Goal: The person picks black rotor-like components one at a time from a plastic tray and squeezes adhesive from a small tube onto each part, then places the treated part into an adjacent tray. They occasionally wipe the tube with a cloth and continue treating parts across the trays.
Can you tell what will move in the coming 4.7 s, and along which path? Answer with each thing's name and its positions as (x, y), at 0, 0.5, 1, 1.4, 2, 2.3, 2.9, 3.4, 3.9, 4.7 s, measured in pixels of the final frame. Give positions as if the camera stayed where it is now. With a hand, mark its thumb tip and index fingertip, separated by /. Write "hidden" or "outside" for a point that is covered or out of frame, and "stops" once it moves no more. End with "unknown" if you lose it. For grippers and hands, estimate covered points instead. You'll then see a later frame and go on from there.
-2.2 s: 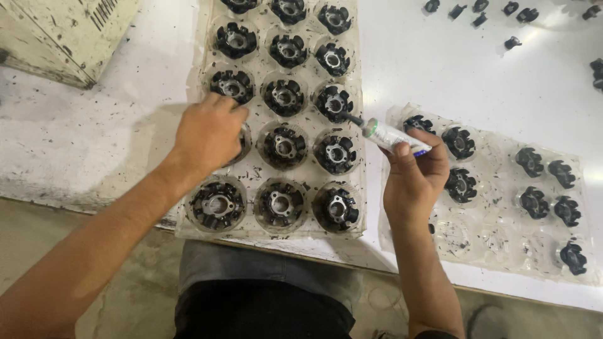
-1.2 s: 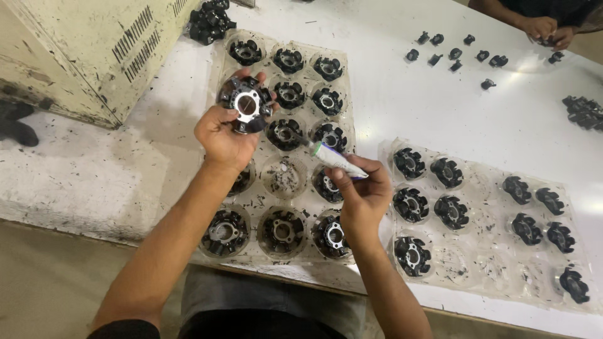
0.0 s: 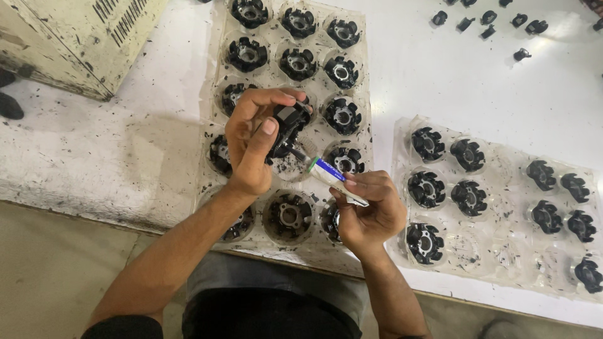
white and blue adhesive tube: (333, 179) (335, 182) (344, 186) (339, 190) (338, 193) (380, 175) (386, 167) (370, 171) (354, 178) (337, 188)
black rotor with metal hub: (285, 129) (279, 129) (271, 143) (275, 149) (276, 149) (287, 146) (294, 160) hidden hidden hidden
left hand: (272, 123)/(288, 106) (254, 117)/(274, 100) (232, 129)/(265, 112) (239, 130)/(283, 119) (239, 128)/(285, 121) (267, 120)/(287, 120) (287, 147)/(297, 130) (357, 147)/(337, 114) (343, 158)/(319, 131) (344, 172)/(314, 134)
right hand: (337, 187)/(351, 187) (339, 189)/(353, 191) (344, 193)/(367, 196) (337, 198)/(360, 202) (338, 200)/(359, 203) (387, 186)/(399, 177) (398, 179)/(394, 163) (365, 179)/(386, 178) (348, 188)/(371, 196) (348, 199)/(340, 184)

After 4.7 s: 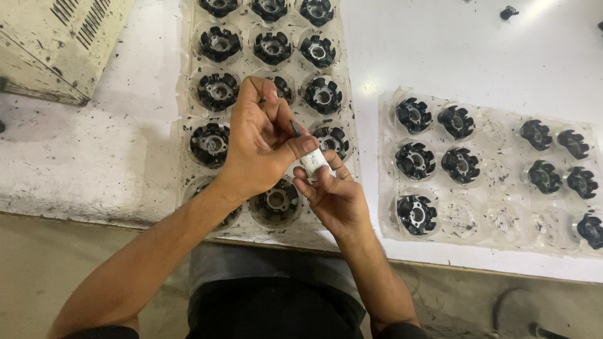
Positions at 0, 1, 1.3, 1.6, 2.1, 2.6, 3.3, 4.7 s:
white and blue adhesive tube: (312, 159) (345, 153) (350, 149) (334, 141) (305, 158) (299, 164) (297, 167) (305, 168)
black rotor with metal hub: (275, 201) (275, 201) (282, 196) (212, 96) (234, 127) (237, 134) (235, 134) (243, 116)
left hand: (313, 140)/(277, 104) (288, 232)/(271, 203) (285, 219)/(275, 209) (184, 118)/(201, 79) (195, 108)/(232, 98) (201, 115)/(235, 105) (199, 117)/(233, 103) (238, 122)/(257, 95)
right hand: (326, 170)/(319, 157) (357, 162)/(357, 149) (358, 158)/(361, 145) (346, 152)/(349, 136) (310, 167)/(325, 158) (300, 172)/(317, 170) (298, 175)/(314, 173) (309, 175)/(318, 175)

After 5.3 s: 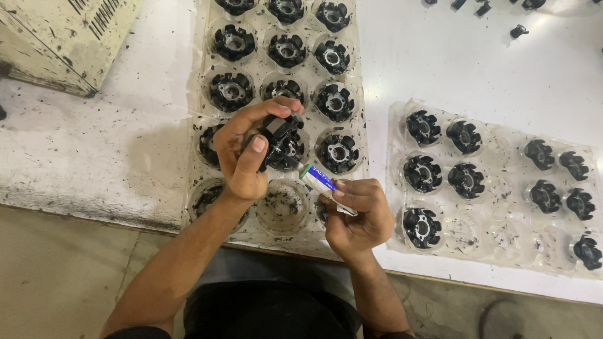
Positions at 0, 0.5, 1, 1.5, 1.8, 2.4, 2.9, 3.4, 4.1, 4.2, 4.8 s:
white and blue adhesive tube: (324, 186) (325, 191) (378, 193) (415, 216) (406, 228) (399, 219) (359, 199) (350, 197) (353, 194) (349, 195) (349, 196)
black rotor with metal hub: (273, 137) (267, 140) (282, 182) (283, 198) (284, 207) stops
black rotor with metal hub: (322, 210) (322, 210) (322, 210) (322, 210) (358, 214) (357, 195) (306, 143) (321, 136) (318, 142) (314, 142) (313, 145)
left hand: (262, 140)/(283, 110) (232, 131)/(264, 107) (274, 158)/(287, 153) (310, 212)/(312, 201) (342, 242)/(334, 214) (308, 227)/(310, 179) (261, 140)/(286, 103) (291, 115)/(316, 100) (298, 141)/(320, 118) (299, 143)/(320, 119) (302, 136)/(321, 116)
right hand: (334, 196)/(340, 196) (332, 199)/(341, 201) (380, 204)/(401, 203) (421, 226)/(438, 224) (413, 237)/(428, 232) (402, 232)/(416, 225) (359, 213)/(375, 205) (349, 205)/(367, 206) (351, 201)/(372, 207) (349, 201)/(368, 208) (351, 200)/(367, 210)

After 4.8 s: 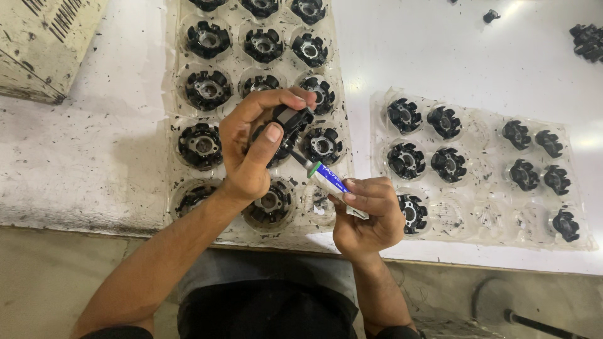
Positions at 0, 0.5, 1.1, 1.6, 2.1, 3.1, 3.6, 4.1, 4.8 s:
white and blue adhesive tube: (332, 186) (333, 189) (339, 195) (334, 197) (353, 191) (402, 159) (350, 162) (326, 193) (324, 199)
black rotor with metal hub: (284, 132) (275, 135) (266, 154) (265, 155) (272, 151) (325, 195) stops
black rotor with metal hub: (322, 145) (322, 145) (322, 145) (322, 145) (322, 145) (328, 144) (245, 104) (260, 141) (262, 149)
left hand: (277, 126)/(296, 106) (248, 123)/(276, 102) (227, 144)/(258, 118) (227, 141)/(259, 122) (240, 134)/(272, 124) (335, 157)/(322, 142) (224, 129)/(238, 72) (239, 142)/(263, 121) (262, 151)/(280, 130)
right hand: (334, 189)/(350, 197) (333, 193)/(352, 201) (336, 201)/(362, 206) (331, 203)/(354, 210) (358, 201)/(379, 201) (408, 169)/(421, 159) (354, 175)/(369, 163) (323, 204)/(346, 204) (327, 203)/(342, 209)

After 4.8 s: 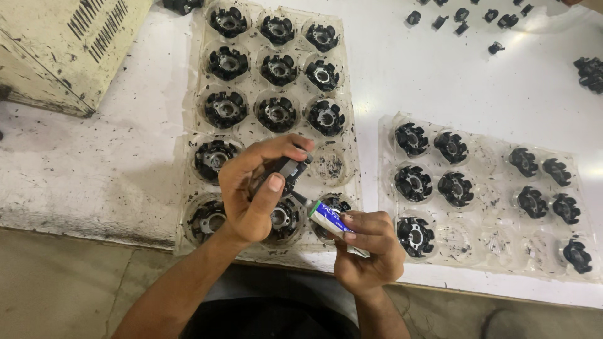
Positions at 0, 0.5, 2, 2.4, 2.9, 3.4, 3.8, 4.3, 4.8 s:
white and blue adhesive tube: (334, 224) (335, 226) (344, 223) (412, 215) (408, 231) (384, 205) (373, 150) (333, 139) (322, 165)
black rotor with metal hub: (281, 177) (282, 179) (288, 179) (320, 160) (338, 170) (330, 161) stops
black rotor with metal hub: (225, 109) (225, 109) (225, 109) (225, 109) (225, 109) (230, 110) (245, 104) (235, 75) (268, 112)
left hand: (278, 177)/(296, 158) (273, 176)/(293, 154) (248, 159)/(281, 153) (302, 132)/(316, 134) (333, 152)/(342, 143) (243, 117)/(219, 118) (241, 88)/(242, 93) (219, 65)/(234, 31) (247, 94)/(273, 78)
right hand: (336, 228)/(351, 236) (337, 230)/(354, 239) (341, 225)/(363, 233) (416, 227)/(436, 225) (409, 241)/(433, 242) (388, 214)/(405, 209) (377, 161)/(387, 151) (333, 151)/(347, 141) (322, 173)/(340, 172)

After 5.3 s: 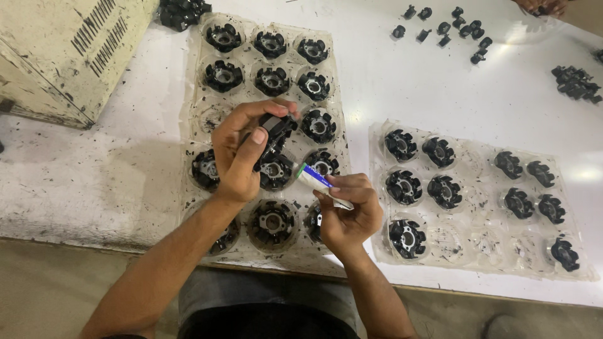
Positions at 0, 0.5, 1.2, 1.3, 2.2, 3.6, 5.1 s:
white and blue adhesive tube: (320, 185) (325, 189) (341, 192) (337, 198) (329, 207) (358, 219) (326, 188)
black rotor with metal hub: (269, 137) (276, 143) (268, 152) (269, 159) (267, 169) (219, 117) (219, 117)
black rotor with metal hub: (222, 75) (222, 75) (222, 75) (222, 75) (222, 75) (225, 77) (275, 134)
left hand: (263, 131)/(281, 113) (268, 137)/(287, 118) (233, 137)/(263, 117) (236, 146)/(266, 127) (237, 150)/(268, 141) (239, 76)/(222, 73) (257, 115)/(287, 104)
right hand: (320, 189)/(337, 193) (329, 193)/(343, 201) (337, 198)/(360, 203) (334, 203)/(359, 209) (328, 209)/(350, 217) (356, 228)/(376, 230) (323, 193)/(343, 198)

